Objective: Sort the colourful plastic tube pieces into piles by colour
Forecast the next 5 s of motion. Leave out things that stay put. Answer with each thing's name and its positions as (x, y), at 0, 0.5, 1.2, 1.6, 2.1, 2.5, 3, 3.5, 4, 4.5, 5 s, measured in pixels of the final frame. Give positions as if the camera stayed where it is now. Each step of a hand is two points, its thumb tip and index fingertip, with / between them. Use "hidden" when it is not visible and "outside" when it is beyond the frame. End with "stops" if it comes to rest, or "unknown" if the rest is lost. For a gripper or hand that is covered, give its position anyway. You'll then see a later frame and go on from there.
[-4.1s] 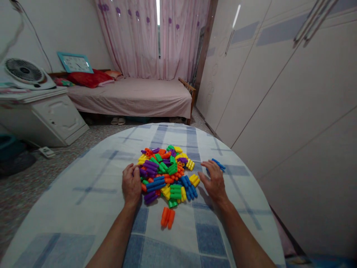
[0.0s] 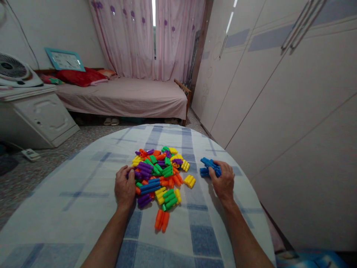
purple tube piece: hidden hidden hidden hidden hidden hidden (134, 181) (121, 183) (104, 190) (84, 198) (84, 198)
purple tube piece: (145, 168) (145, 168) (145, 168) (145, 168) (145, 168) (145, 168) (145, 168) (145, 168) (145, 168) (148, 171) (121, 168)
left hand: (131, 171)/(134, 168) (132, 171)/(135, 168) (132, 170)/(135, 168) (134, 170)/(137, 167) (139, 170)/(140, 166) (131, 171)/(137, 169) (139, 173)/(141, 171) (124, 180)/(123, 177) (107, 180)/(108, 175) (142, 179)/(152, 165) (123, 174)/(122, 163)
right hand: (211, 168)/(212, 163) (216, 168)/(218, 163) (168, 208)/(164, 192) (172, 192)/(170, 180) (186, 176)/(187, 168) (186, 178)/(185, 171) (186, 179)/(184, 172) stops

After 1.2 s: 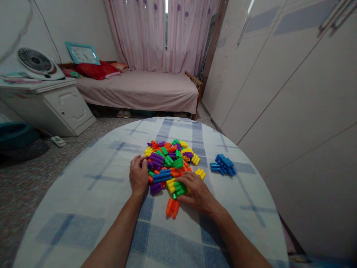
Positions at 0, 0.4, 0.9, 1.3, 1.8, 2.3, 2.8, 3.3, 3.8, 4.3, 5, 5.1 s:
purple tube piece: hidden hidden hidden hidden (148, 169) (136, 170) (121, 175) (105, 180) stops
purple tube piece: (157, 159) (157, 159) (157, 159) (157, 159) (157, 159) (157, 159) (157, 159) (160, 162) (134, 159) (111, 171) (103, 182) (103, 182)
left hand: (145, 160)/(147, 158) (146, 160)/(149, 158) (152, 160)/(152, 157) (144, 160)/(150, 159) (152, 163)/(153, 161) (138, 168)/(137, 165) (122, 167)/(123, 162) (154, 169)/(163, 156) (137, 163)/(136, 152) (122, 166)/(121, 159) (144, 164)/(144, 159) (143, 164)/(143, 160)
right hand: (178, 197)/(174, 182) (183, 183)/(181, 172) (196, 170)/(197, 162) (196, 172)/(194, 165) (196, 172)/(193, 166) (196, 172)/(193, 167) stops

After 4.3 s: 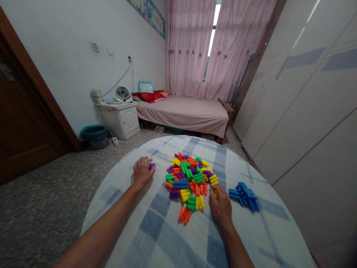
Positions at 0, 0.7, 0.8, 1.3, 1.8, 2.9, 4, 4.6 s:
purple tube piece: (170, 169) (169, 168) (167, 166) (145, 160) hidden (150, 160) stops
purple tube piece: (175, 194) (175, 194) (175, 194) (175, 194) (175, 194) (175, 194) (158, 178) (148, 166)
left hand: (154, 167)/(154, 162) (169, 171)/(170, 167) (168, 170)/(169, 168) (144, 162)/(144, 160) (156, 165)/(158, 163) (142, 162)/(143, 161) (160, 180)/(161, 176) (153, 167)/(152, 162)

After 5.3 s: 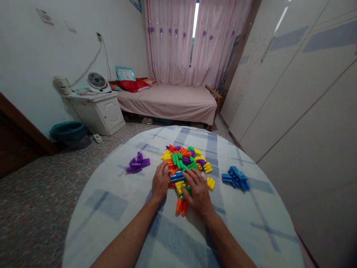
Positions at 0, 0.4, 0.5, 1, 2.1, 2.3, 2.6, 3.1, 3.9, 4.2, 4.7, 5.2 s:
long blue tube piece: (177, 177) (176, 176) (176, 176) (225, 166) (226, 170) stops
green tube piece: (188, 192) (188, 192) (188, 192) (188, 192) (188, 192) (188, 192) (189, 195) (175, 186) (134, 209) stops
left hand: (166, 167)/(168, 163) (166, 167)/(168, 164) (166, 167)/(169, 164) (166, 167)/(169, 164) (166, 167)/(170, 165) (171, 171)/(174, 168) (192, 199)/(195, 190) (177, 191)/(180, 181) (165, 187)/(168, 181) (166, 185)/(167, 183) (166, 173)/(165, 169) (163, 174)/(164, 170)
right hand: (185, 187)/(184, 173) (179, 182)/(177, 174) (180, 182)/(179, 175) (226, 170)/(228, 167) (204, 177)/(202, 174) stops

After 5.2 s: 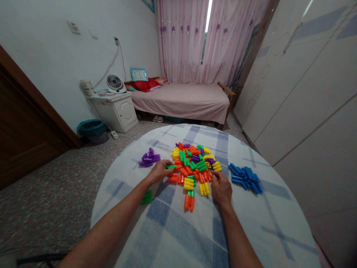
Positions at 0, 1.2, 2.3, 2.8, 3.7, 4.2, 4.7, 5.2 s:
green tube piece: (171, 167) (146, 188) (146, 188) (146, 188) hidden hidden hidden hidden
green tube piece: (192, 165) (184, 176) (152, 186) (150, 187) hidden hidden hidden hidden
green tube piece: (201, 165) (201, 165) (201, 165) (200, 166) (149, 175) (139, 181) (139, 181) hidden
long green tube piece: (184, 157) (184, 157) (184, 157) (184, 157) (184, 157) (184, 157) (184, 156) (162, 161)
left hand: (172, 170)/(173, 166) (185, 173)/(186, 178) (160, 185)/(162, 177) (197, 170)/(199, 166) (152, 177)/(152, 168) (168, 168)/(167, 162) (186, 161)/(184, 156) (158, 165)/(159, 161)
right hand: (214, 176)/(210, 173) (212, 171)/(211, 168) (221, 172)/(217, 170) (218, 173)/(213, 171) (216, 174)/(212, 172) stops

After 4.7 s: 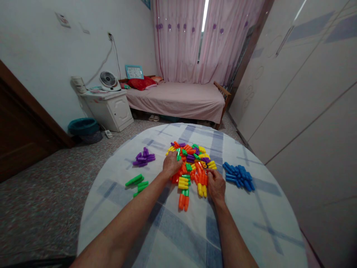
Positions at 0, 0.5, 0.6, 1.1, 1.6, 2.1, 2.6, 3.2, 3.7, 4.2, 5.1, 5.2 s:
long green tube piece: (179, 155) (156, 161) (146, 170) (137, 183) stops
green tube piece: hidden hidden hidden hidden (188, 167) (189, 168) (133, 187) (130, 195) stops
green tube piece: hidden (186, 177) (186, 177) (186, 177) (186, 177) (186, 177) (186, 177) (186, 177) (189, 180) (158, 171) (138, 188) (136, 190)
left hand: (181, 160)/(179, 155) (152, 164)/(153, 160) (142, 173)/(144, 168) (131, 186)/(131, 183) (175, 172)/(179, 168) (190, 170)/(192, 165) (137, 188)/(138, 180) (180, 187)/(182, 178) (189, 183)/(188, 178) (164, 174)/(161, 165) (163, 195)/(165, 184) (180, 197)/(181, 185)

